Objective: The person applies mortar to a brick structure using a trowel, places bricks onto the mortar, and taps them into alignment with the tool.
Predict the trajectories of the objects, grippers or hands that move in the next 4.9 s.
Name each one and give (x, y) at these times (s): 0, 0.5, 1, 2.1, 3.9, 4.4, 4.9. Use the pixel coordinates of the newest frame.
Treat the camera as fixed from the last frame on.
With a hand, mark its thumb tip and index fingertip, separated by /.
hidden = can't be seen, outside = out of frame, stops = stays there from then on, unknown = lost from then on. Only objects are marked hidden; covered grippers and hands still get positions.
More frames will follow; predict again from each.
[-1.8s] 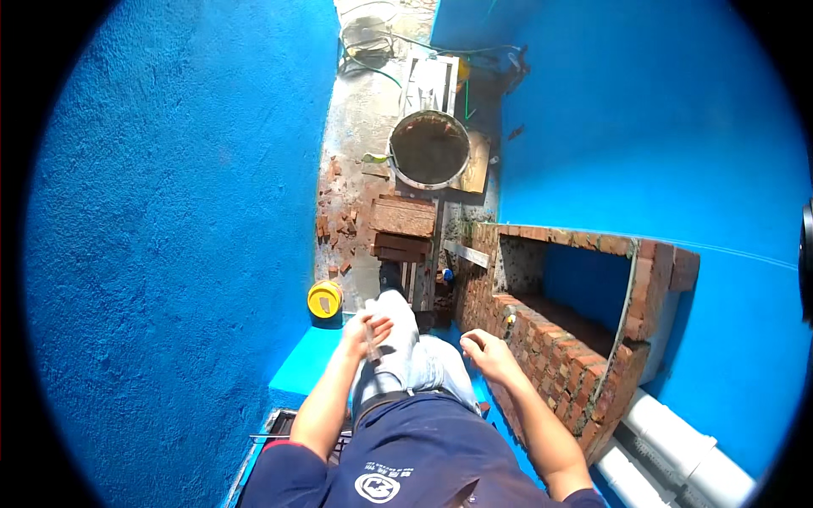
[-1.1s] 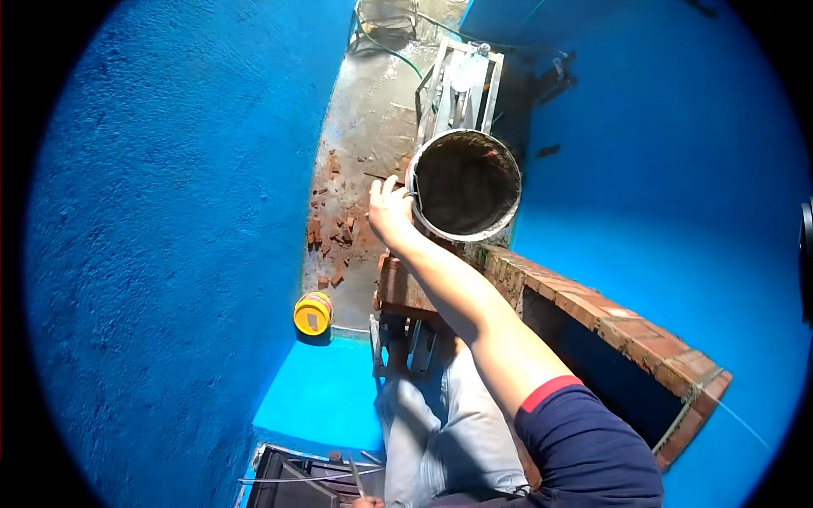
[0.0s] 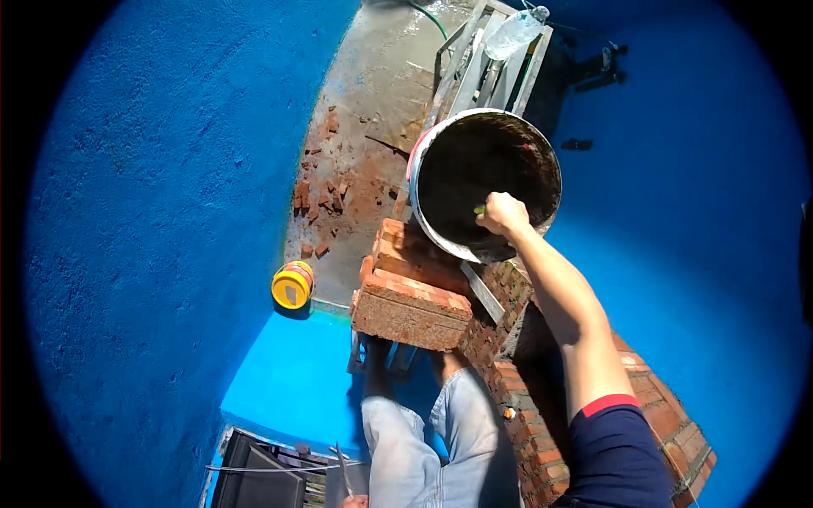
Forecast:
wide trowel with green handle: (479, 208) (497, 190) (611, 373) outside (520, 202) (478, 186) (522, 219)
narrow metal brick cleaver: (344, 474) (324, 463) (282, 427) (320, 400) hidden hidden (301, 461)
left hand: (359, 497)/(365, 497) (341, 487)/(349, 490) (289, 441)/(294, 442) (323, 402)/(316, 408) (319, 498)/(325, 500) (334, 489)/(340, 493) (312, 476)/(317, 480)
right hand: (486, 217)/(494, 213) (507, 215)/(508, 203) (534, 350)/(544, 332) outside (497, 202)/(501, 206) (474, 183)/(487, 196) (500, 225)/(500, 238)

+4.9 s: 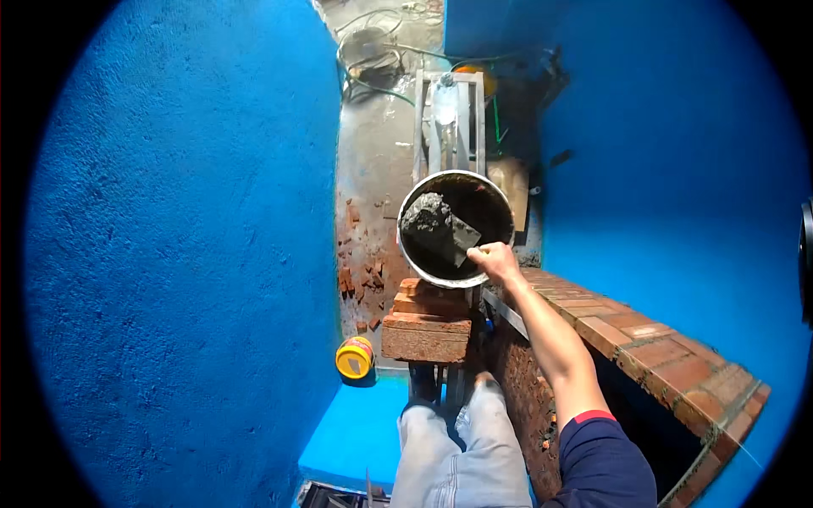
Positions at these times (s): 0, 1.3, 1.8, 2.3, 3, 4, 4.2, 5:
wide trowel with green handle: (462, 241) outside hidden (547, 316) (472, 223) (483, 318) (563, 435) hidden
narrow metal brick cleaver: (368, 488) (338, 447) (341, 454) (345, 458) hidden (353, 457) (341, 423) (768, 422)
left hand: (379, 500)/(383, 504) (345, 452)/(341, 459) (346, 458)/(348, 463) (356, 474)/(353, 479) (402, 500)/(408, 506) (355, 459)/(355, 463) (350, 438)/(346, 436) (750, 441)/(742, 438)
right hand: (473, 252)/(481, 263) outside outside (551, 350)/(566, 350) (476, 223)/(482, 234) (491, 349)/(495, 362) (551, 471)/(534, 474) outside

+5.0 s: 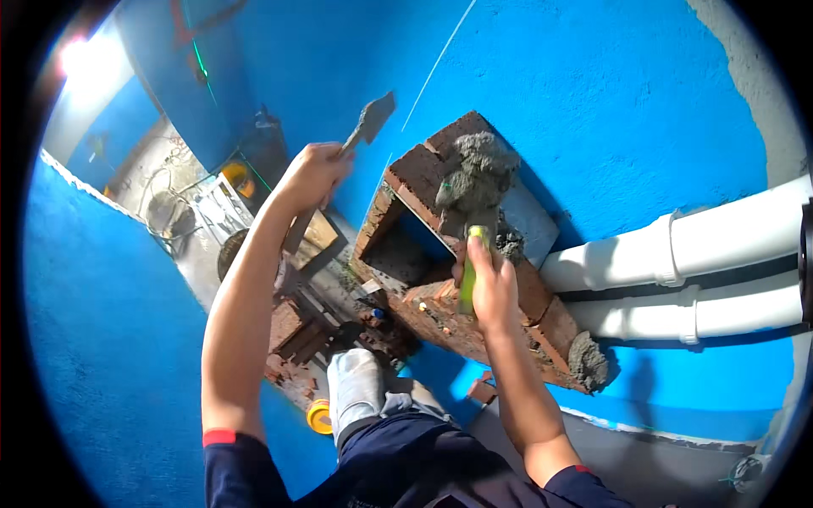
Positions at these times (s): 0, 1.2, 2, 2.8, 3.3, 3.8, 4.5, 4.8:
wide trowel with green handle: (476, 216) (466, 134) (457, 181) (535, 225) (412, 247) (528, 137) (517, 164) (500, 162)
narrow metal brick cleaver: (349, 146) (432, 118) (422, 130) (348, 125) (336, 277) (309, 243) (398, 133) (409, 125)
left hand: (354, 165)/(345, 173) (419, 133)/(420, 132) (390, 147)/(395, 143) (333, 152)/(345, 145) (345, 265)/(367, 256) (311, 269)/(319, 259) (381, 144)/(385, 148) (401, 131)/(401, 135)
right hand: (477, 240)/(462, 255) (429, 143)/(439, 149) (398, 218)/(425, 215) (469, 285)/(500, 263) (439, 317)/(450, 292) (526, 195)/(534, 186) (522, 225)/(528, 219) (520, 216)/(528, 209)

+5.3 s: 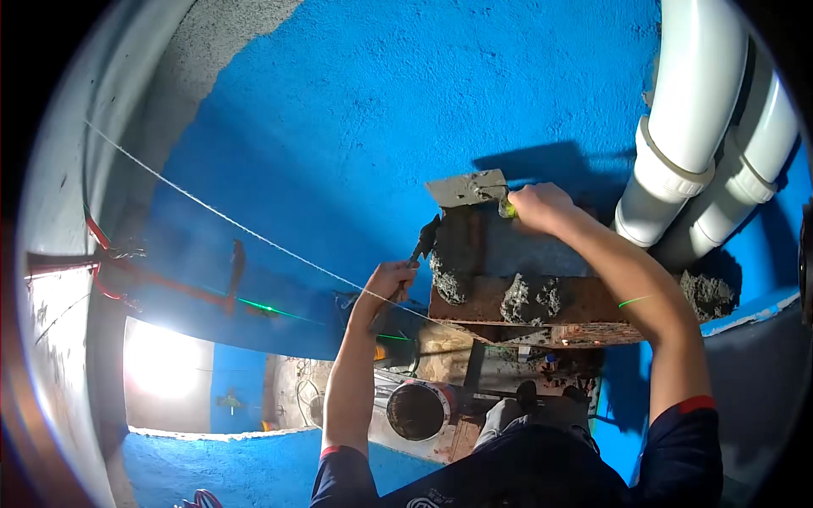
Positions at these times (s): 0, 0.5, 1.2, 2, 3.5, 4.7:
wide trowel with green handle: (480, 190) (484, 199) (448, 195) (436, 249) (490, 276) (537, 274)
narrow metal brick cleaver: (415, 255) (409, 274) (394, 290) (389, 411) (437, 454) (443, 438)
left hand: (414, 271)/(418, 269) (406, 291)/(413, 284) (392, 310)/(399, 300) (393, 421)/(394, 423) (440, 467)/(440, 460) (445, 440)/(444, 444)
right hand: (519, 220)/(527, 212) (519, 224)/(525, 215) (476, 197)/(477, 195) (477, 227)/(477, 226) (532, 307)/(531, 295) (541, 341)/(556, 325)

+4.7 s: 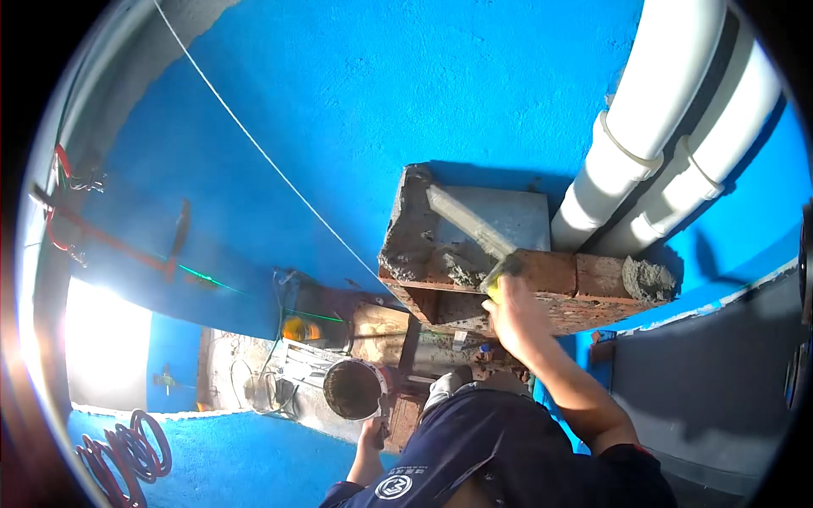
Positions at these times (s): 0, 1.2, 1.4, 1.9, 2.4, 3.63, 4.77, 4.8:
wide trowel with green handle: (489, 239) (502, 299) (433, 331) (456, 314) (453, 304) (458, 294) (521, 244) (514, 245)
left hand: (384, 419)/(383, 423) (388, 420)/(386, 424) (387, 422)/(385, 427) (394, 436)/(392, 440) (390, 426)/(389, 430) (391, 427)/(390, 431) (389, 420)/(388, 423) (390, 420)/(388, 424)
right hand: (491, 303)/(506, 289) (536, 352)/(532, 343) (472, 354)/(474, 355) (496, 338)/(490, 343) (476, 328)/(467, 333) (497, 318)/(486, 324) (552, 284)/(552, 281) (542, 288)/(542, 284)

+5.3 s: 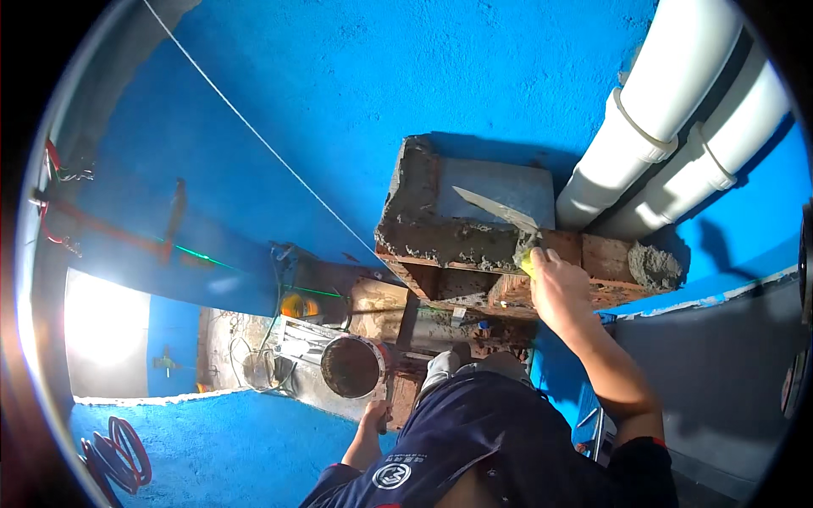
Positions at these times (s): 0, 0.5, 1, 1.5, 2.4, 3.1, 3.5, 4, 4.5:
wide trowel with green handle: (512, 218) (471, 232) (454, 291) (544, 289) (570, 278) (448, 137) (437, 160) (447, 231) (412, 185)
narrow metal brick cleaver: (387, 400) (386, 394) (383, 402) (386, 397) (392, 398) (387, 393) (391, 422) (389, 404) (383, 417)
left hand: (390, 404)/(389, 408) (391, 400)/(389, 406) (388, 410)/(386, 415) (389, 402)/(388, 405) (395, 402)/(394, 406) (390, 396)/(390, 401) (396, 432)/(397, 437) (392, 408)/(392, 413) (394, 428)/(400, 435)
right hand: (539, 277)/(539, 257) (506, 302)/(504, 279) (491, 328)/(488, 321) (575, 334)/(571, 327) (569, 327)/(571, 328) (492, 178)/(483, 153) (474, 188)/(470, 181) (490, 265)/(480, 234) (450, 181)/(450, 183)

